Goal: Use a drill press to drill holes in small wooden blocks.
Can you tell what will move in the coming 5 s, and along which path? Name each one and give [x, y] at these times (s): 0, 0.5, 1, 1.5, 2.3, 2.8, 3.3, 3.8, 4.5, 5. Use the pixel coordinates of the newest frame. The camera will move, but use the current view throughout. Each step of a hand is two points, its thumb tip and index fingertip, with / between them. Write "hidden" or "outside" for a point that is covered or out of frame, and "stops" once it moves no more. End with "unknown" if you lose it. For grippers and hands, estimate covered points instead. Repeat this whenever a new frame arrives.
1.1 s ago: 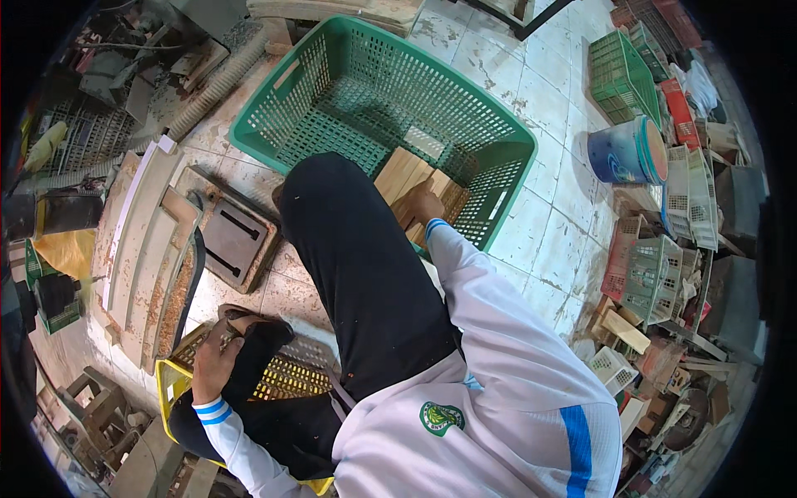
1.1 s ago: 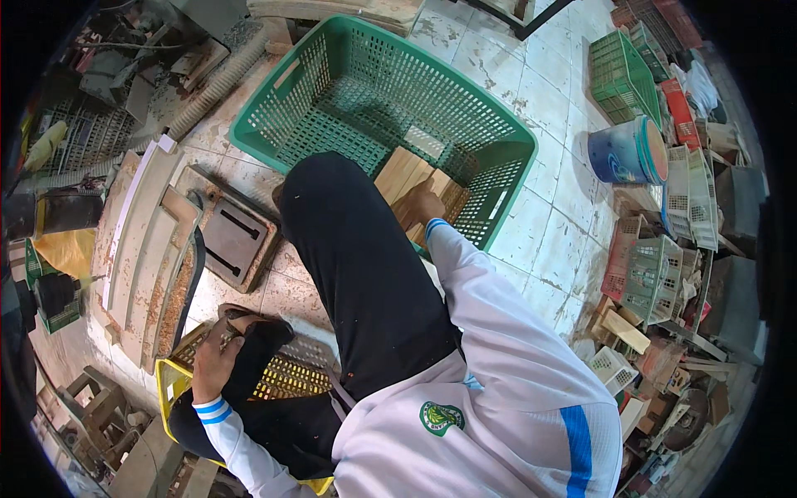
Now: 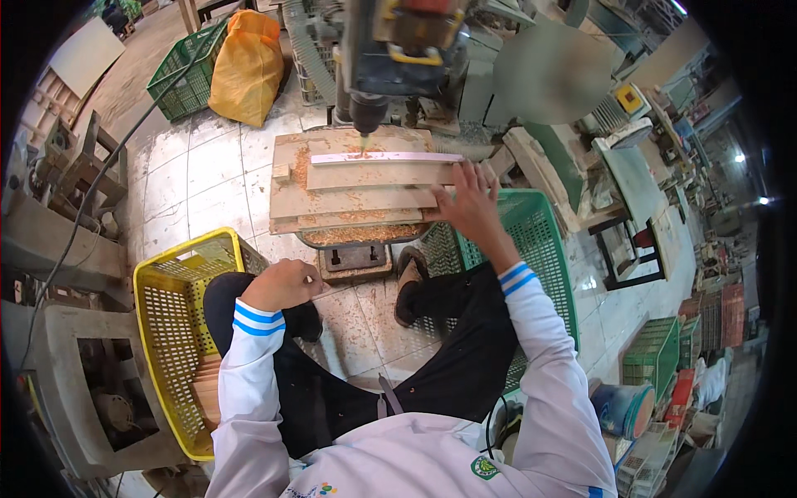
thin wooden board: hidden hidden hidden hidden hidden hidden hidden [225, 355] [159, 274] [335, 212]
left hand: [315, 287]/[315, 285] [327, 285]/[317, 280] [330, 285]/[315, 280] [330, 287]/[315, 283] [204, 333]/[208, 329] [247, 366]/[247, 366] [242, 358]/[242, 360] [247, 345]/[247, 345] [113, 301]/[121, 290] [254, 187]/[270, 187]
right hand: [438, 190]/[461, 163] [393, 192]/[424, 167] [349, 202]/[381, 174] [316, 200]/[344, 171] [524, 187]/[514, 184] [502, 188]/[494, 190] [522, 177]/[516, 174] [518, 173]/[514, 173] [505, 186]/[498, 183] [393, 248]/[393, 211]

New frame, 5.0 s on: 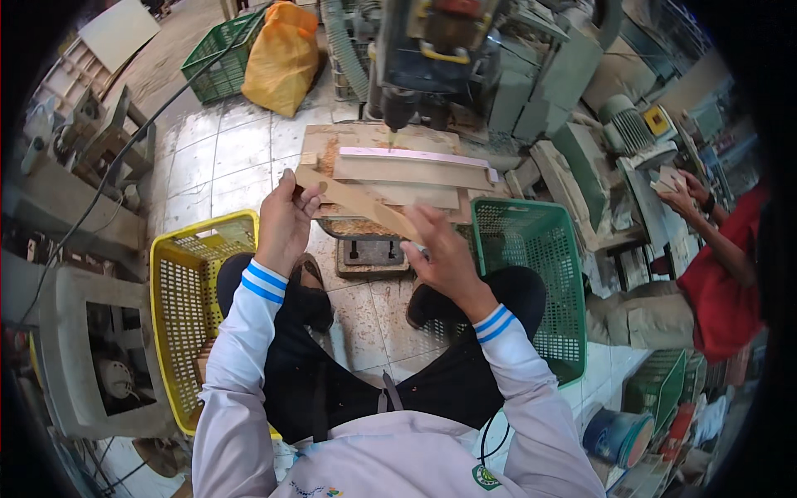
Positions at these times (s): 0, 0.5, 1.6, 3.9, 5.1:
thin wooden board: [359, 203] [393, 189] [419, 167] [411, 168] [413, 167]
drill press feed lever with black grip: hidden hidden [485, 152] hidden [530, 139]
left hand: [281, 171]/[298, 173] [331, 167]/[336, 175] [377, 165]/[377, 148] stops
right hand: [412, 244]/[415, 207] [440, 201]/[446, 188] [494, 164]/[494, 147] unknown

